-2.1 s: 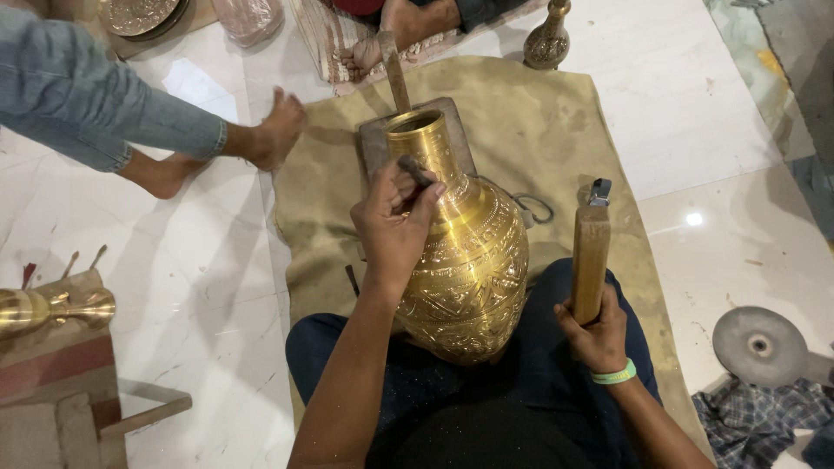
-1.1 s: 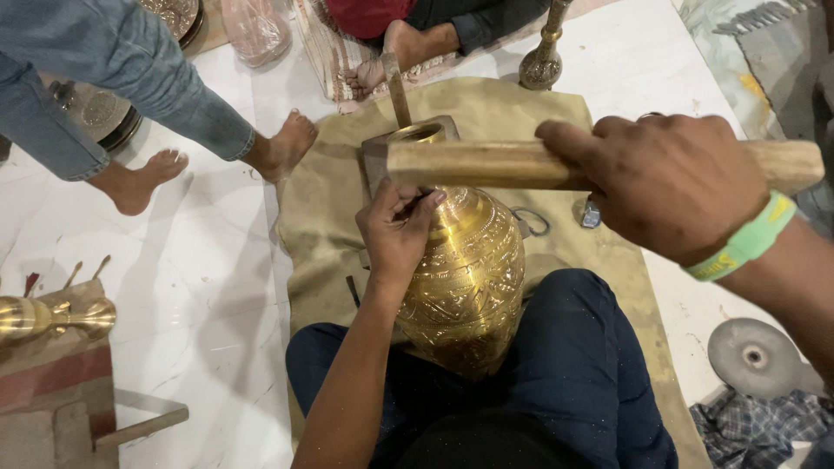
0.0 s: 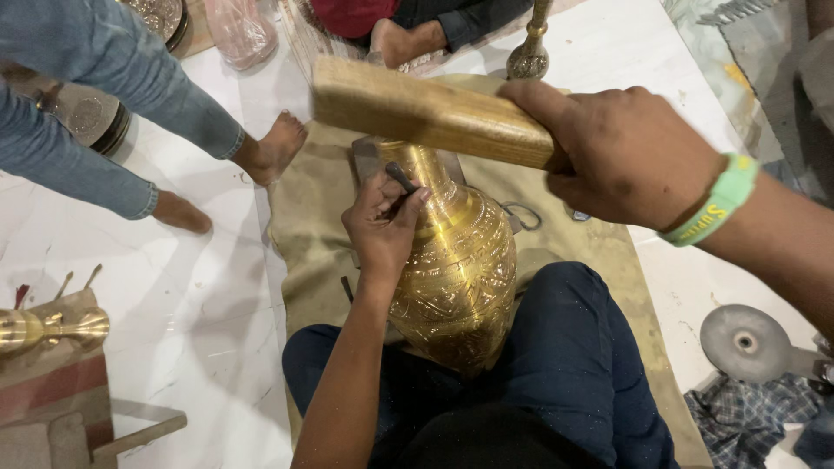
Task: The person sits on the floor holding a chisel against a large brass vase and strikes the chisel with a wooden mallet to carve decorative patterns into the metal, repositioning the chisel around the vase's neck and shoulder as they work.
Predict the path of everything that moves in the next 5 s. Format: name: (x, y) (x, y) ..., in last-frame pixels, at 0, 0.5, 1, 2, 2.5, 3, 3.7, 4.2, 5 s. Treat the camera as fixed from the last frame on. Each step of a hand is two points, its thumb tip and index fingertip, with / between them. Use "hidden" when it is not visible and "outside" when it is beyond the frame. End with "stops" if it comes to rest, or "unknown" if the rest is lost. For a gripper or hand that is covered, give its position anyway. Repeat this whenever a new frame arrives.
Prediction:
wooden mallet stick: (502, 128) (597, 133) (501, 106) (534, 148) (524, 131) (525, 133) (535, 134) (535, 122) (561, 136)
dark metal chisel: (403, 180) (404, 179) (404, 176) (416, 180) (417, 173) (421, 172) (422, 171) (424, 171) (431, 173)
left hand: (422, 191)/(404, 174) (425, 192)/(404, 176) (427, 191)/(405, 168) (433, 189)/(414, 168) (435, 190)/(419, 166) (436, 190)/(420, 163) (437, 192)/(420, 161) (436, 195)/(421, 161) (439, 196)/(427, 162)
right hand: (554, 154)/(511, 103) (570, 146)/(534, 112) (537, 142)/(503, 90) (555, 166)/(512, 104) (563, 165)/(519, 100) (567, 175)/(541, 111) (573, 182)/(547, 118) (561, 199)/(540, 128) (566, 209)/(555, 120)

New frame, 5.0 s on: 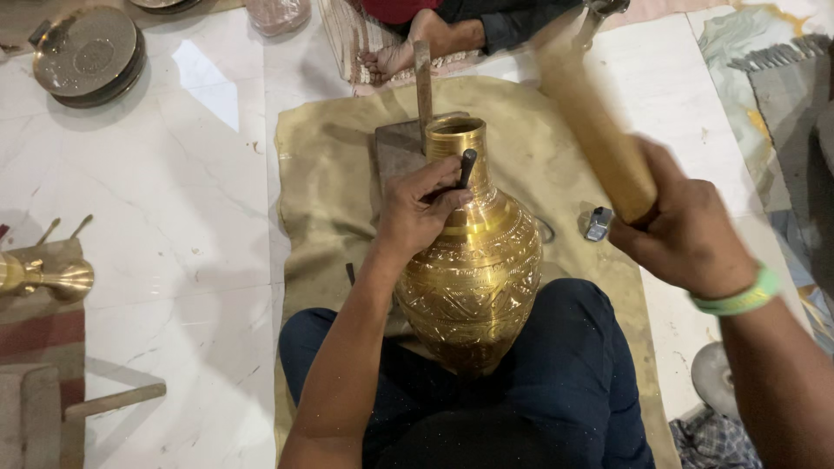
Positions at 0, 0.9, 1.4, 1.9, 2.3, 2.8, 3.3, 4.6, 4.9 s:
wooden mallet stick: (610, 154) (590, 204) (594, 182) (515, 124) (503, 115) (527, 132) (485, 104) (509, 119) (539, 144)
dark metal chisel: (465, 171) (444, 165) (439, 171) (438, 170) (439, 168) (442, 170) stops
left hand: (469, 196)/(464, 160) (457, 185)/(455, 165) (458, 189)/(439, 157) (459, 189)/(440, 159) (459, 188)/(442, 157) (459, 188)/(444, 156) (463, 188)/(450, 166) stops
right hand: (601, 226)/(606, 137) (610, 263)/(623, 197) (592, 253)/(621, 207) (580, 156)/(536, 103) (580, 155)/(537, 104) (556, 147)/(519, 91) (547, 150)/(505, 79) (584, 181)/(551, 119) (576, 191)/(545, 114)

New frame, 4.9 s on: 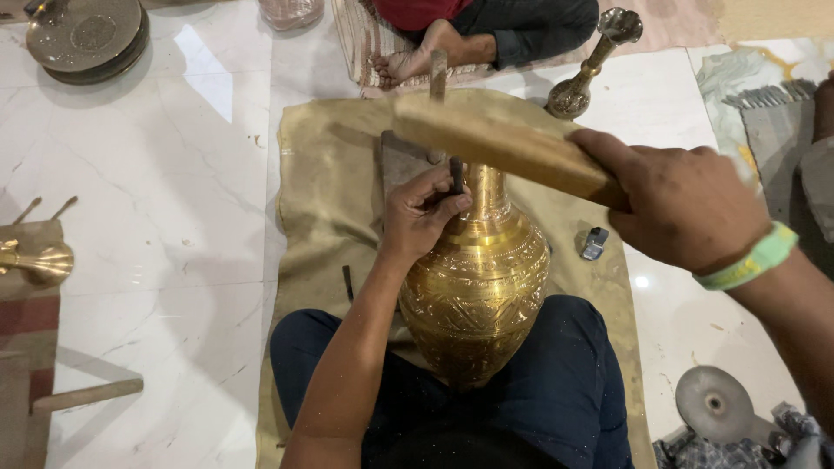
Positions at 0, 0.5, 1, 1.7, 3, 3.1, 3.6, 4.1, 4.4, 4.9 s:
wooden mallet stick: (554, 162) (578, 180) (567, 160) (555, 178) (610, 246) (637, 213) (606, 169) (594, 215) (554, 262) (594, 202)
dark metal chisel: (457, 179) (454, 177) (452, 178) (449, 179) (501, 179) (503, 178) (475, 176) (491, 177) (503, 187) (488, 180)
left hand: (467, 200)/(463, 171) (466, 200)/(464, 167) (464, 200)/(462, 174) (459, 201)/(460, 186) (496, 204)/(500, 165) (499, 203)/(504, 161) (485, 201)/(475, 165) (489, 204)/(492, 165) (486, 208)/(502, 171) (484, 205)/(486, 169)
right hand: (588, 210)/(563, 133) (621, 219)/(599, 150) (621, 230)/(605, 158) (588, 227)/(569, 155) (579, 310)/(607, 279) (595, 277)/(632, 242) (622, 234)/(621, 158) (632, 280)/(638, 214) (558, 323)/(583, 268) (603, 265)/(630, 202)

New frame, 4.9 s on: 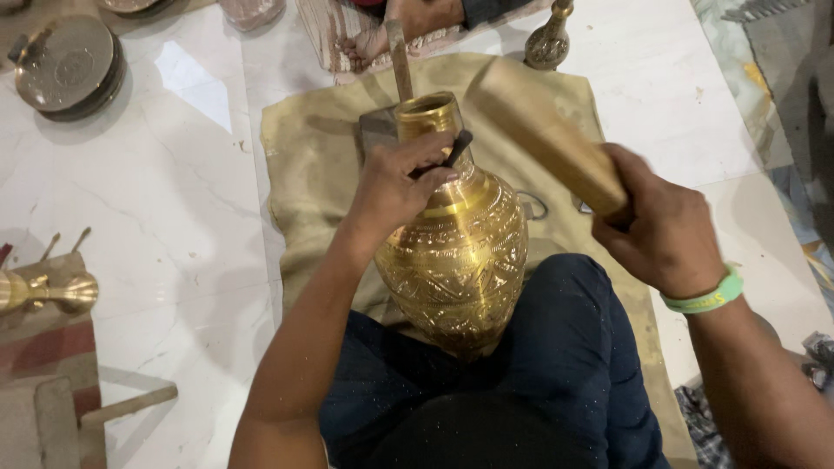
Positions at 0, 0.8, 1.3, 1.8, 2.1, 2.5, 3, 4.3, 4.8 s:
wooden mallet stick: (567, 154) (565, 164) (602, 137) (570, 168) (573, 167) (550, 159) (531, 79) (549, 254) (589, 263)
dark metal chisel: (457, 149) (454, 150) (455, 151) (454, 149) (451, 151) (446, 156) (417, 149) (377, 171) (452, 152)
left hand: (457, 175)/(453, 137) (456, 175)/(448, 138) (457, 174)/(453, 138) (454, 174)/(446, 135) (450, 177)/(446, 139) (444, 176)/(445, 150) (433, 166)/(419, 140) (387, 163)/(387, 151) (454, 179)/(450, 135)
right hand: (584, 218)/(602, 147) (596, 219)/(604, 144) (594, 219)/(607, 145) (603, 219)/(609, 147) (582, 228)/(604, 159) (579, 208)/(587, 135) (567, 140)/(535, 55) (527, 297)/(530, 249) (551, 300)/(578, 271)

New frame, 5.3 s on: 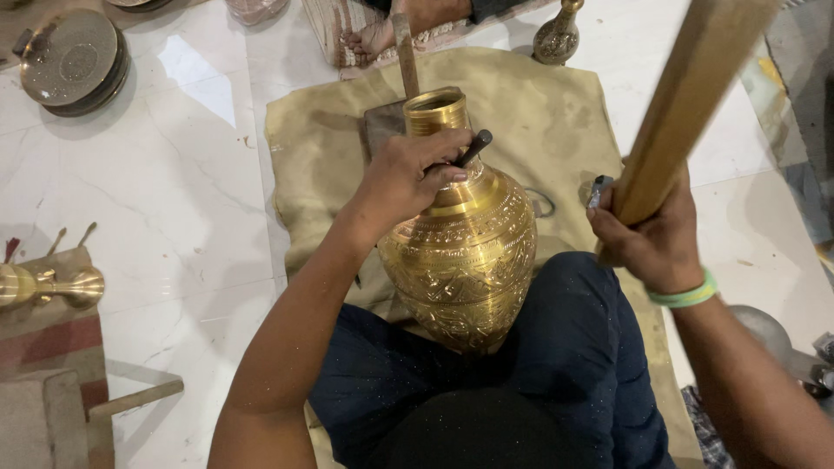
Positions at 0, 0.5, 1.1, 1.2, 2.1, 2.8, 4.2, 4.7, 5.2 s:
wooden mallet stick: (678, 117) (582, 168) (585, 160) (670, 124) (587, 161) (607, 184) (625, 104) (608, 126) (602, 139)
dark metal chisel: (472, 150) (462, 148) (458, 147) (459, 149) (410, 137) (490, 127) (489, 126) (486, 129) (484, 133)
left hand: (462, 175)/(470, 129) (459, 174)/(455, 133) (458, 176)/(456, 136) (459, 176)/(455, 136) (429, 158)/(421, 130) (494, 154)/(488, 119) (492, 151)/(492, 113) (490, 155)/(486, 116) (486, 158)/(485, 117)
right hand: (592, 214)/(628, 164) (617, 222)/(619, 144) (607, 220)/(606, 150) (603, 212)/(614, 142) (621, 228)/(631, 154) (581, 241)/(605, 206) (624, 176)/(609, 116) (615, 177)/(600, 117) (618, 185)/(602, 118)

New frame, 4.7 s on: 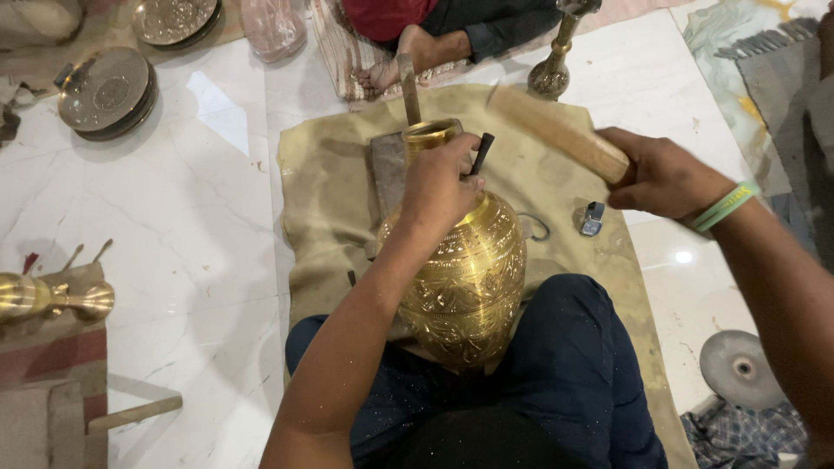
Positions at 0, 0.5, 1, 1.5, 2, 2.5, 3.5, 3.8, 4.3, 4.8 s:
wooden mallet stick: (593, 154) (588, 166) (602, 153) (592, 158) (580, 169) (593, 153) (566, 162) (568, 157) (567, 149) (561, 170)
dark metal chisel: (480, 155) (479, 159) (477, 158) (473, 160) (468, 162) (466, 163) (458, 166) (455, 167) stops
left hand: (484, 178)/(480, 144) (480, 181)/(479, 145) (478, 184)/(479, 148) (477, 188)/(474, 150) (473, 190)/(468, 152) (469, 189)/(468, 152) (461, 193)/(458, 154) (460, 192)/(456, 152) (459, 192)/(459, 155) (454, 194)/(450, 151)
right hand: (601, 200)/(586, 146) (605, 208)/(588, 147) (601, 215)/(592, 146) (591, 216)/(579, 146) (597, 217)/(589, 146) (598, 218)/(581, 147) (585, 210)/(582, 135) (584, 216)/(569, 145) stops

